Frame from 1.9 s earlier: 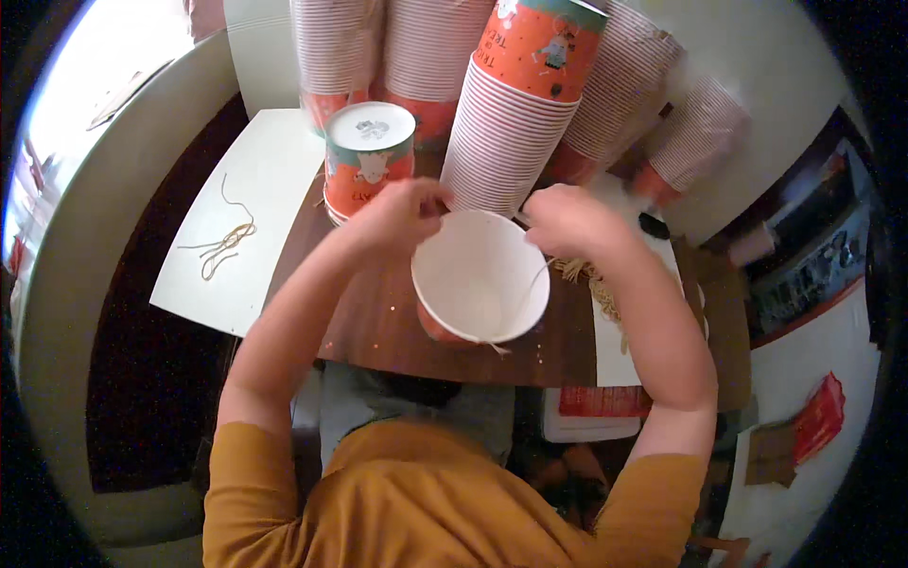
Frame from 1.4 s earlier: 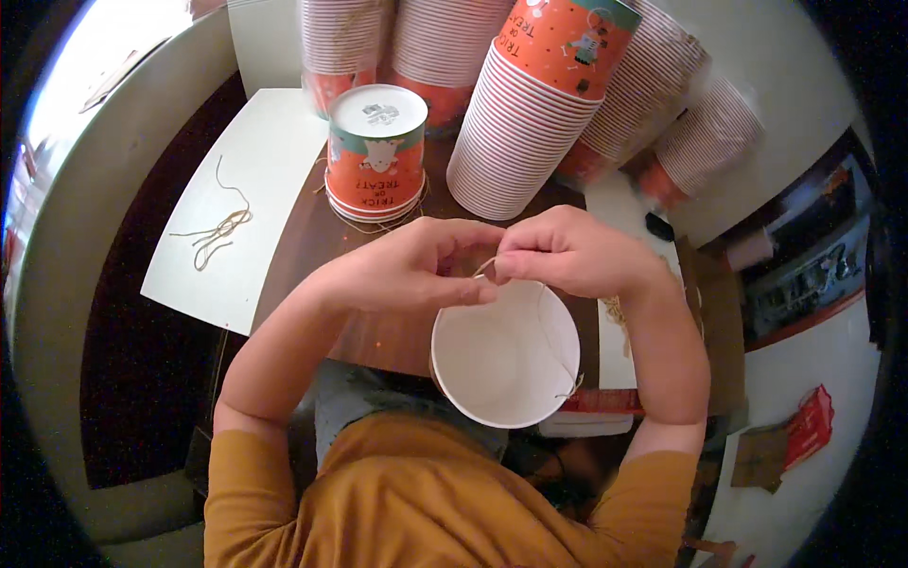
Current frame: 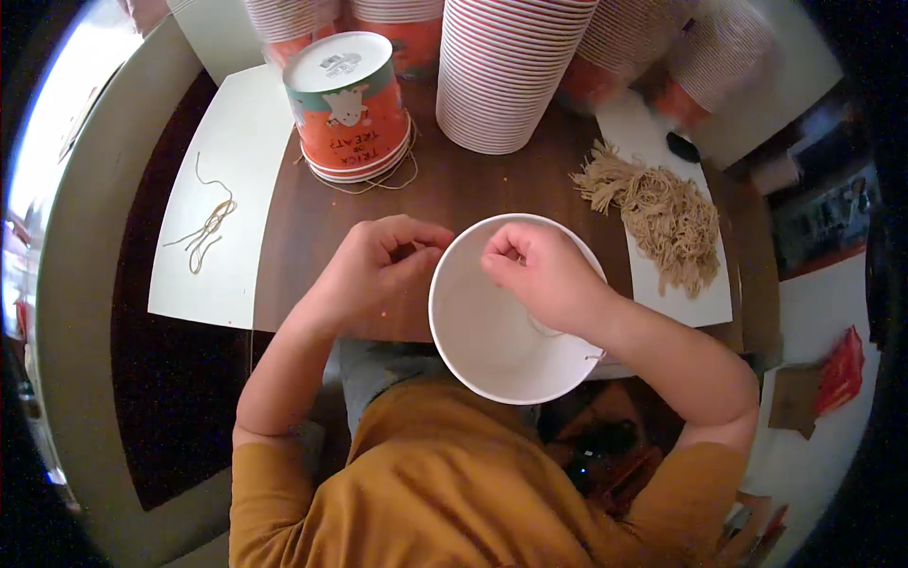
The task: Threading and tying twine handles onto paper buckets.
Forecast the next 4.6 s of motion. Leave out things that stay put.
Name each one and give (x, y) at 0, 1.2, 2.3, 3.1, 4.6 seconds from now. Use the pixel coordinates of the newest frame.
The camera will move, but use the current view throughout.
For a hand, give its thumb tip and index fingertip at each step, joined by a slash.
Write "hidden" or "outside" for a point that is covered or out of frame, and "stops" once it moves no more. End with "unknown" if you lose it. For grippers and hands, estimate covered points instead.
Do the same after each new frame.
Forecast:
orange Halloween paper bucket: (516, 310) (511, 287) (509, 293) (510, 235) (562, 225)
piece of tan twine: (539, 324) (464, 234) (450, 220) (471, 237) (523, 245)
left hand: (435, 254)/(445, 245) (383, 218)/(392, 220) (443, 214)/(443, 225) (447, 209)/(455, 221) (517, 250)/(523, 271)
right hand: (484, 264)/(490, 270) (480, 256)/(483, 252) (488, 247)/(503, 219) (475, 205)/(468, 195) (533, 267)/(540, 246)

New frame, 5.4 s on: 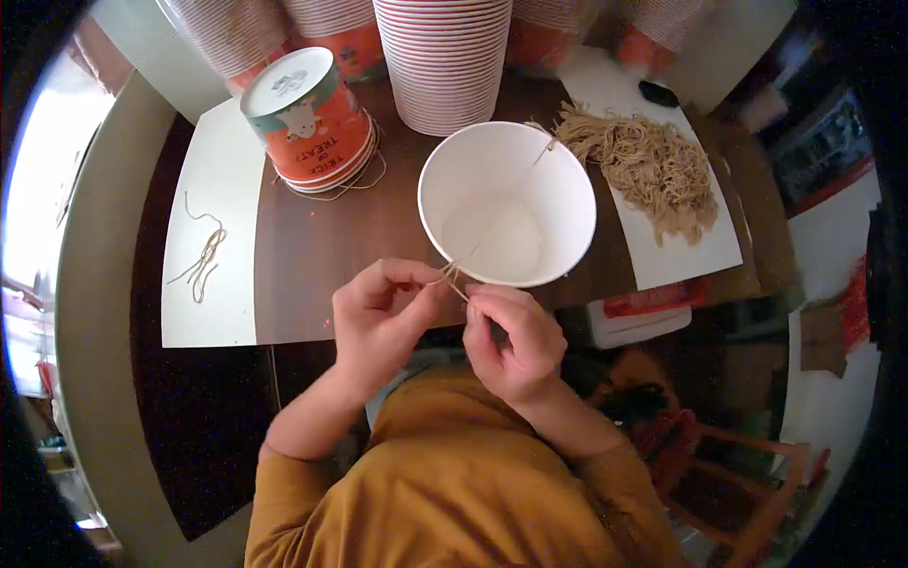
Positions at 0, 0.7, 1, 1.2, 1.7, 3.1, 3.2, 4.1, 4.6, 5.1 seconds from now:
orange Halloween paper bucket: (506, 206) (436, 176) (413, 176) (410, 177) (401, 180) (377, 192) (382, 191) (383, 186) (384, 185) (392, 188)
piece of tan twine: (454, 273) (419, 251) (413, 251) (413, 251) (418, 249) (386, 265) (386, 267) (373, 266) (373, 263) (315, 235)
left hand: (433, 287)/(430, 276) (412, 275)/(411, 267) (413, 282)/(406, 270) (412, 280)/(405, 269) (412, 286)/(409, 275) (375, 300)/(372, 291) (374, 296)/(371, 291) (376, 296)/(372, 287) (373, 303)/(373, 297) (283, 264)/(299, 271)
right hand: (470, 311)/(479, 297) (438, 280)/(427, 265) (438, 263)/(421, 264) (443, 261)/(425, 261) (447, 260)/(426, 263) (432, 257)/(428, 261) (434, 260)/(445, 255) (424, 286)/(419, 277) (410, 300)/(400, 282) (444, 273)/(438, 259)

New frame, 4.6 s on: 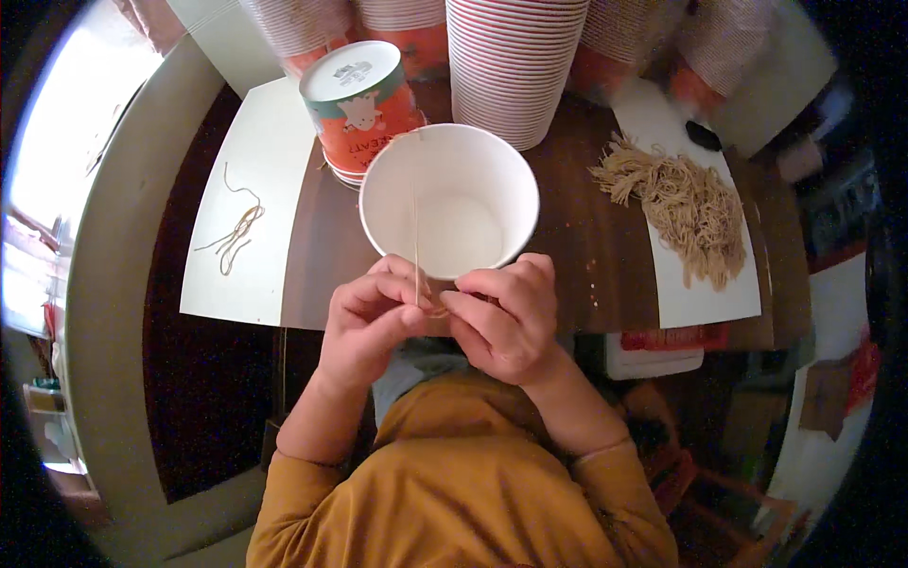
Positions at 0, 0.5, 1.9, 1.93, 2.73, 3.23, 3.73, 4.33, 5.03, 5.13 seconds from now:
orange Halloween paper bucket: (448, 202) (451, 205) (345, 67) (346, 65) (374, 101) (360, 99) stops
orange Halloween paper bucket: hidden outside outside outside outside outside outside (617, 136) (476, 217) (481, 214)
piece of tan twine: (417, 270) (355, 235) (355, 143) (356, 141) (390, 173) (363, 174) stops
left hand: (420, 313)/(420, 307) (334, 261)/(348, 270) (344, 101)/(280, 52) (345, 96)/(280, 49) (368, 125)/(331, 94) (482, 77)/(404, 17) (551, 5)/outside (558, 258)/(590, 203) (407, 287)/(448, 258) (411, 286)/(450, 251)
right hand: (453, 314)/(449, 297) (488, 291)/(485, 279) (395, 79)/(418, 27) (397, 75)/(420, 26) (404, 129)/(422, 101) outside unknown

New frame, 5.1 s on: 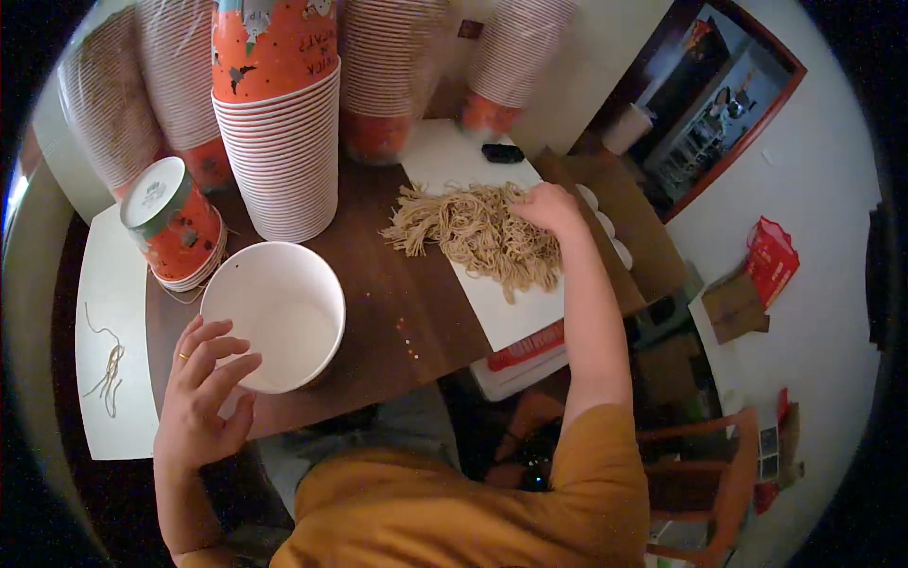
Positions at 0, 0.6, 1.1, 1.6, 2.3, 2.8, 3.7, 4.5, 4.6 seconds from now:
orange Halloween paper bucket: (272, 318) (272, 328) (272, 328) (272, 328) (272, 328) (274, 319) (306, 325) (313, 331) (313, 331)
piece of tan twine: (514, 210) (544, 140) (450, 82) (337, 235) (328, 321) (334, 301) (293, 336) (278, 386) (278, 385)
loose tan twine strands: hidden (540, 155) (441, 96) (521, 120) hidden hidden hidden hidden hidden
left hand: (239, 398)/(254, 361) (219, 397)/(218, 358) (369, 188)/(369, 110) (322, 282)/(323, 297) (301, 272)/(287, 325) (288, 407)/(270, 367) (241, 381)/(244, 369) (242, 393)/(247, 371) (242, 393)/(247, 371)
right hand: (513, 206)/(531, 206) (558, 85)/(557, 99) outside (576, 56)/(576, 74) (296, 299)/(277, 247) (343, 287)/(339, 283) (286, 369)/(292, 365) stops

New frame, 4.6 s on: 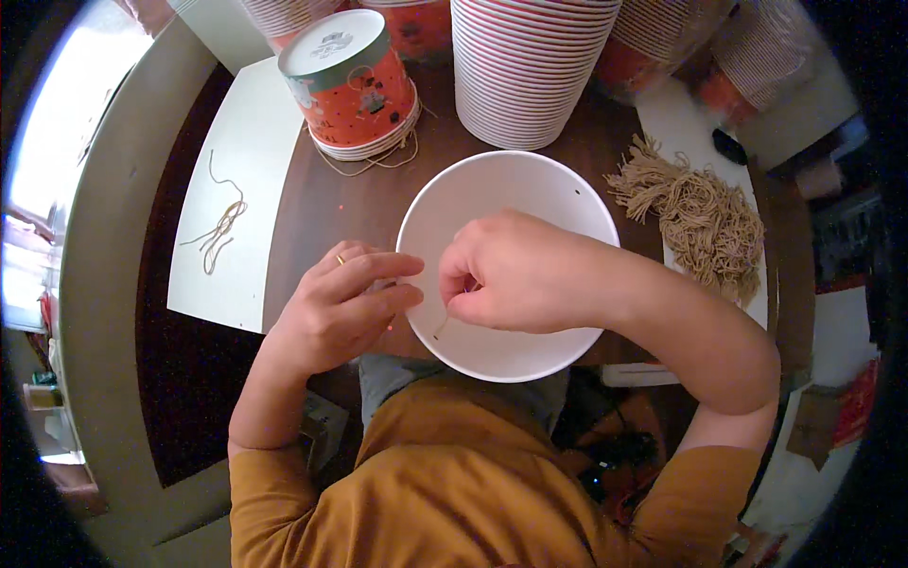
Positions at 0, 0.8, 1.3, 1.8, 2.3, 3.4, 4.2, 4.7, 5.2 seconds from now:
piece of tan twine: (445, 321) (447, 326) (447, 323) (445, 318) (456, 312) (459, 316) (472, 314) (490, 279) (472, 255)
left hand: (391, 310)/(411, 291) (397, 302)/(414, 291) (399, 302)/(417, 291) (400, 299)/(419, 290) (400, 300)/(418, 289) (398, 304)/(417, 289) (408, 303)/(426, 284) (443, 306)/(442, 260) (461, 272)/(444, 257)
right hand: (463, 301)/(464, 298) (465, 305)/(466, 301) (468, 303)/(466, 302) (467, 302)/(468, 299) (464, 319)/(466, 311) (463, 325)/(461, 320) (472, 319)/(467, 315) (493, 277)/(492, 279) (481, 278)/(480, 265)

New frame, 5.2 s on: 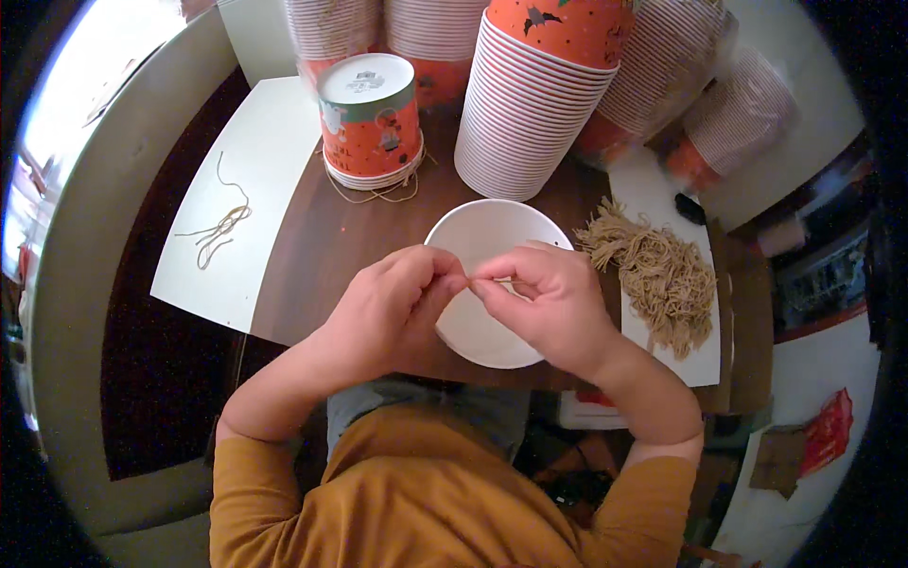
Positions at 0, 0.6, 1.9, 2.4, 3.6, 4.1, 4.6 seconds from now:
piece of tan twine: (470, 280) (468, 313) (446, 330) (439, 323) (460, 353) (459, 358) (454, 357)
left hand: (461, 291)/(449, 277) (458, 313)/(441, 338) (437, 352)/(445, 321) (427, 329)/(426, 319) (415, 365)/(423, 365) (419, 370)/(425, 366) (417, 357)/(428, 352)
right hand: (474, 299)/(472, 290) (491, 332)/(487, 317) (453, 335)/(453, 339) (456, 332)/(461, 323) (460, 360)/(457, 363) (458, 361)/(459, 361) (462, 359)/(464, 364)

